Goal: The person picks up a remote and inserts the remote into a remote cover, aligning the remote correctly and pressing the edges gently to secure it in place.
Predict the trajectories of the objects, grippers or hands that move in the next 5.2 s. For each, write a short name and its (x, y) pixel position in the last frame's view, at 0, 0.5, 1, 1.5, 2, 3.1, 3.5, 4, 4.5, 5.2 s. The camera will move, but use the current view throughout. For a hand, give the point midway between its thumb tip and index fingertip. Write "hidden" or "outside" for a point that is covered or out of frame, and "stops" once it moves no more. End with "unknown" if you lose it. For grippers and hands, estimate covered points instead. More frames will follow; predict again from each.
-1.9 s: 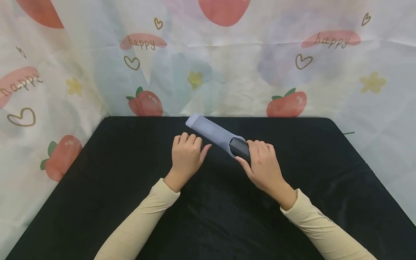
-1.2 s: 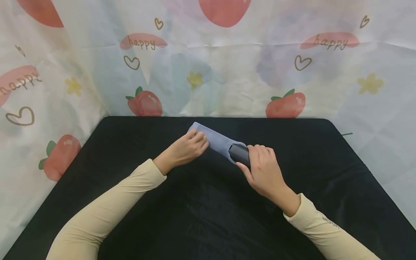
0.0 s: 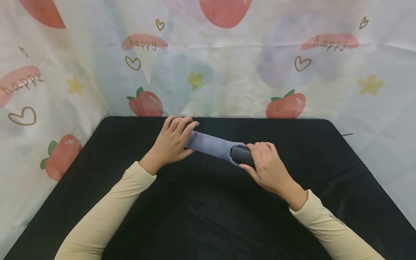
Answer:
black remote control: (242, 155) (243, 158) (240, 158) (237, 159) (238, 157) (242, 148) (239, 150) (234, 158) (230, 184) (228, 181)
blue silicone remote cover: (213, 147) (214, 153) (212, 152) (211, 154) (213, 154) (221, 152) (219, 152) (216, 158) (213, 174) (213, 173)
left hand: (203, 138) (201, 145) (202, 145) (204, 147) (209, 150) (211, 152) (208, 152) (206, 156) (207, 162) (208, 162)
right hand: (251, 156) (252, 158) (250, 158) (247, 159) (248, 158) (254, 155) (256, 158) (256, 165) (248, 174) (253, 175)

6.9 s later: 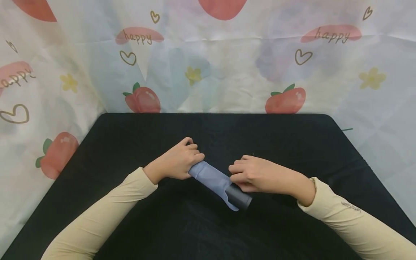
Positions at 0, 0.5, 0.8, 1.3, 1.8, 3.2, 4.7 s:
black remote control: (224, 186) (226, 185) (228, 161) (229, 164) (227, 160) (225, 160) (220, 159)
blue silicone remote cover: (209, 176) (211, 176) (212, 159) (214, 164) (213, 161) stops
left hand: (203, 164) (204, 163) (200, 157) (199, 162) (198, 159) (205, 158) (211, 159)
right hand: (248, 182) (252, 182) (250, 167) (251, 171) (255, 167) (251, 161) (246, 167)

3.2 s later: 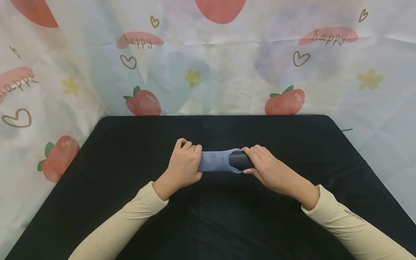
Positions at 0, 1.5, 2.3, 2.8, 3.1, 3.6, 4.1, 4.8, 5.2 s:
black remote control: (224, 161) (219, 160) (222, 173) (218, 175) (210, 164) (207, 167) (204, 162) (200, 165) (200, 164)
blue silicone remote cover: (213, 161) (214, 161) (213, 169) (211, 173) (205, 164) (203, 167) (200, 162) (196, 165) (196, 164)
left hand: (204, 160) (211, 161) (212, 161) (210, 165) (205, 159) (203, 161) (201, 162) (195, 164) (196, 164)
right hand: (250, 162) (245, 168) (245, 165) (247, 170) (251, 165) (246, 175) (242, 174) stops

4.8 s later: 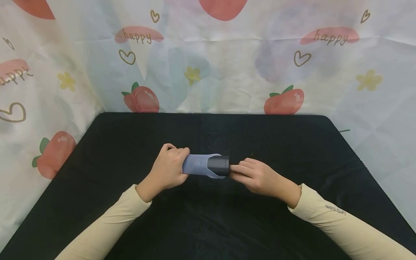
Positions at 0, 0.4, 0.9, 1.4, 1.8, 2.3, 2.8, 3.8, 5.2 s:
black remote control: (200, 164) (199, 162) (200, 167) (201, 174) (203, 172) (203, 176) (206, 173) (208, 177) (215, 157)
blue silicone remote cover: (196, 164) (196, 163) (197, 167) (199, 174) (201, 172) (203, 176) (205, 173) (207, 177) (215, 157)
left hand: (195, 162) (195, 163) (197, 169) (195, 173) (195, 166) (196, 170) (198, 169) (200, 174) (217, 156)
right hand: (239, 175) (240, 173) (239, 187) (245, 183) (243, 186) (244, 182) (243, 185) (241, 187) (242, 159)

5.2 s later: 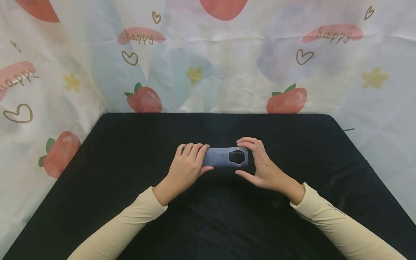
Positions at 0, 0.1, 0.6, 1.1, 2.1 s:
black remote control: (216, 157) (217, 157) (217, 159) (224, 152) (209, 127)
blue silicone remote cover: (216, 157) (217, 157) (217, 159) (223, 152) (208, 127)
left hand: (218, 155) (219, 155) (218, 158) (206, 153) (200, 128)
right hand: (243, 158) (242, 155) (240, 158) (249, 155) (231, 128)

